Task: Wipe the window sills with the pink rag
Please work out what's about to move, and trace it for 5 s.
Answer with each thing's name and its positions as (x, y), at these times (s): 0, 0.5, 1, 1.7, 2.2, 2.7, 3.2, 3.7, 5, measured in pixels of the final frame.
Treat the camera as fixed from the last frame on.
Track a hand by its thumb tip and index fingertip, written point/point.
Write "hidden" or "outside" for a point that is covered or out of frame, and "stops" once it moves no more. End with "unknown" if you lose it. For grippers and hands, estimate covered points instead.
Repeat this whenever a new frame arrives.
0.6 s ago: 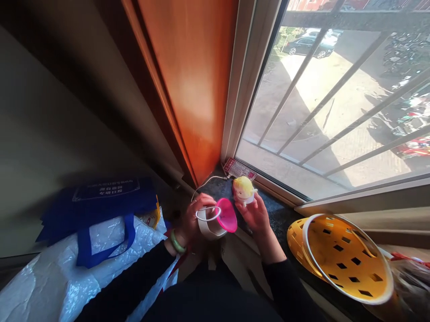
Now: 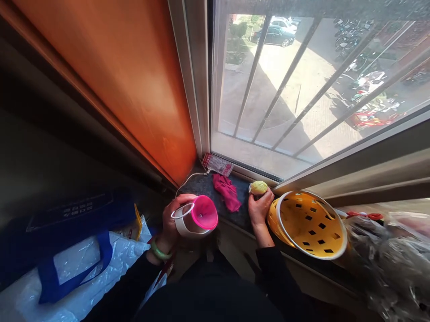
white and pink facial steamer: (196, 218) (192, 210) (193, 210) (194, 224) (194, 207) (186, 207) (185, 209) (185, 209) (182, 215)
seed packet: (218, 165) (218, 165) (220, 171) (212, 203) (235, 188) (228, 183) (203, 174) (213, 173) (219, 187)
small white tube: hidden hidden (202, 166) (202, 166) (202, 166) (202, 166) (202, 166) (202, 166) (197, 177)
left hand: (192, 205)/(194, 201) (184, 198)/(188, 193) (190, 198)/(192, 187) (209, 222)/(208, 200) (191, 195)/(195, 188) (175, 194)/(178, 190) (179, 197)/(183, 194) (181, 195)/(187, 196) (181, 200)/(185, 200)
right hand: (251, 193)/(265, 186) (224, 180)/(227, 176) (226, 188)/(223, 186) (217, 194)/(211, 191) (240, 188)/(236, 183) (230, 183)/(229, 179) (206, 173)/(205, 171) (213, 171)/(209, 168) (201, 180)/(201, 188)

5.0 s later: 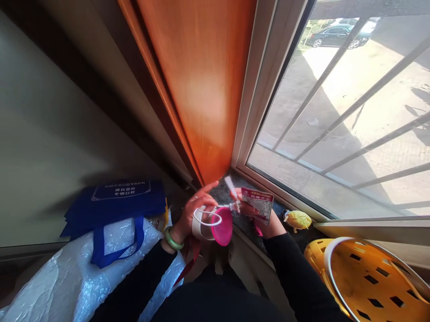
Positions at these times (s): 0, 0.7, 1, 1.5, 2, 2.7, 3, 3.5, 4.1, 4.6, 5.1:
white and pink facial steamer: (212, 224) (236, 263) outside outside outside outside (228, 248) (213, 226) (221, 224) (215, 226) (204, 221)
seed packet: (257, 206) (281, 287) outside hidden hidden hidden hidden hidden hidden hidden hidden
pink rag: (258, 229) (258, 229) (258, 229) (258, 229) (258, 229) (258, 229) (258, 229) (258, 229) (258, 229) (258, 229) (261, 200)
small white tube: (231, 187) (280, 250) hidden hidden hidden hidden hidden hidden hidden hidden hidden
left hand: (214, 208)/(217, 209) (244, 258)/(251, 252) outside outside outside outside/(286, 305) (224, 224)/(219, 213) (201, 205)/(198, 200) (215, 204)/(210, 197) (209, 207)/(203, 198) (193, 201)/(189, 196)
right hand: (236, 192)/(234, 199) (288, 261)/(269, 256) outside unknown

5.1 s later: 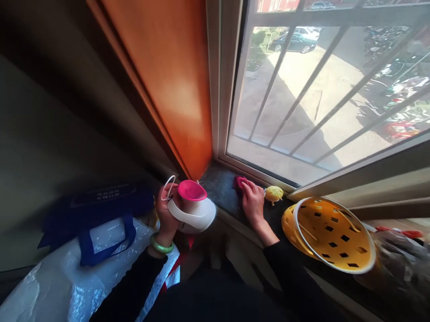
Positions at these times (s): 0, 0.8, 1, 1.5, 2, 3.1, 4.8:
white and pink facial steamer: (192, 207) (193, 204) (191, 203) (183, 202) (171, 197) (183, 198) hidden
pink rag: (243, 184) (220, 167) (212, 172) (209, 196) (206, 214) (253, 189) (225, 164)
left hand: (179, 189)/(175, 187) (182, 190)/(180, 189) (180, 190)/(178, 188) (169, 187)/(166, 183) (155, 182)/(152, 180) (170, 183)/(165, 180) unknown
right hand: (243, 192)/(240, 184) (220, 169)/(216, 163) (215, 171)/(208, 171) (213, 186)/(202, 184) (216, 210)/(205, 212) (244, 190)/(251, 179) (223, 172)/(219, 165)

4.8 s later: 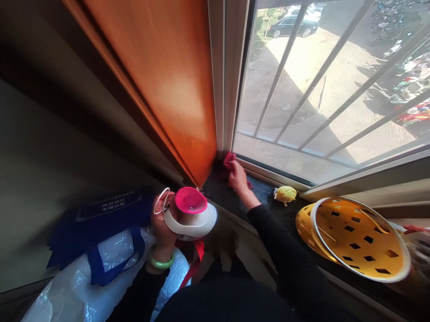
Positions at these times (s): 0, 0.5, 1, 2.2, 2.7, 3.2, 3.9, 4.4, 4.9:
white and pink facial steamer: hidden (192, 214) hidden (148, 216) (148, 220) (155, 221) (200, 204) (229, 179) (233, 177)
pink rag: (231, 165) (247, 182) (223, 171) hidden hidden (228, 200) (243, 179) (251, 189) (258, 184)
right hand: (230, 173)/(225, 166) (245, 187)/(247, 176) (217, 176)/(214, 169) (181, 196)/(169, 193) unknown

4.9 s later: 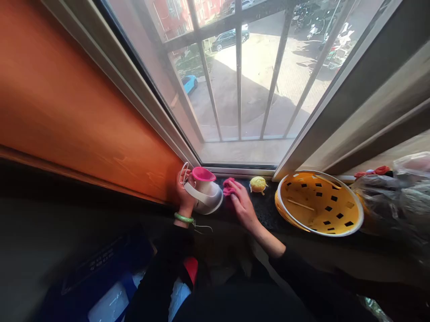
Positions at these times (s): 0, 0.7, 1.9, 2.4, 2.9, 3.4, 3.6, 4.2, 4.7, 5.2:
white and pink facial steamer: (205, 191) (204, 189) (205, 201) (206, 205) (208, 201) (207, 203) (206, 203) (199, 194) (200, 189) (196, 189)
pink rag: (230, 188) (229, 185) (219, 187) (202, 178) (226, 178) (204, 181) (203, 180) (225, 185) (214, 182) (209, 182)
left hand: (191, 172)/(189, 173) (190, 174)/(186, 176) (199, 187)/(192, 184) (198, 185)/(192, 183) (202, 188)/(192, 184) (198, 185)/(192, 183) (199, 185)/(192, 183) (190, 178)/(183, 179) stops
right hand: (232, 196)/(226, 185) (229, 184)/(230, 177) (218, 185)/(217, 181) (205, 187)/(202, 186) (232, 170)/(227, 170) (213, 187)/(208, 192) (210, 186)/(209, 191) (231, 182)/(225, 182) (211, 178)/(210, 179) (205, 186)/(203, 187)

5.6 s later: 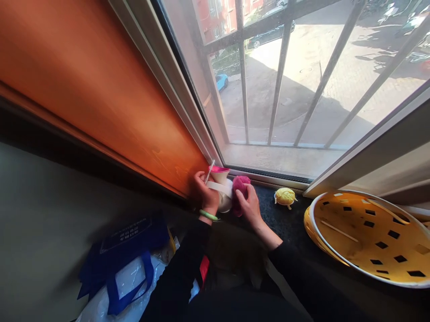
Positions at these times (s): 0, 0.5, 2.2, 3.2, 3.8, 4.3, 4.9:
pink rag: (241, 191) (233, 179) (224, 185) (223, 212) (185, 214) (206, 200) (208, 200)
left hand: (210, 175)/(204, 174) (210, 176)/(205, 174) (208, 187)/(209, 185) (216, 213)/(206, 198) (199, 209)/(208, 208) (224, 185)/(223, 175) (223, 188)/(220, 180)
right hand: (238, 189)/(238, 186) (232, 183)/(228, 176) (232, 195)/(228, 183) (233, 202)/(224, 201) (231, 188)/(234, 178) (228, 180)/(233, 176) (228, 164)/(230, 166)

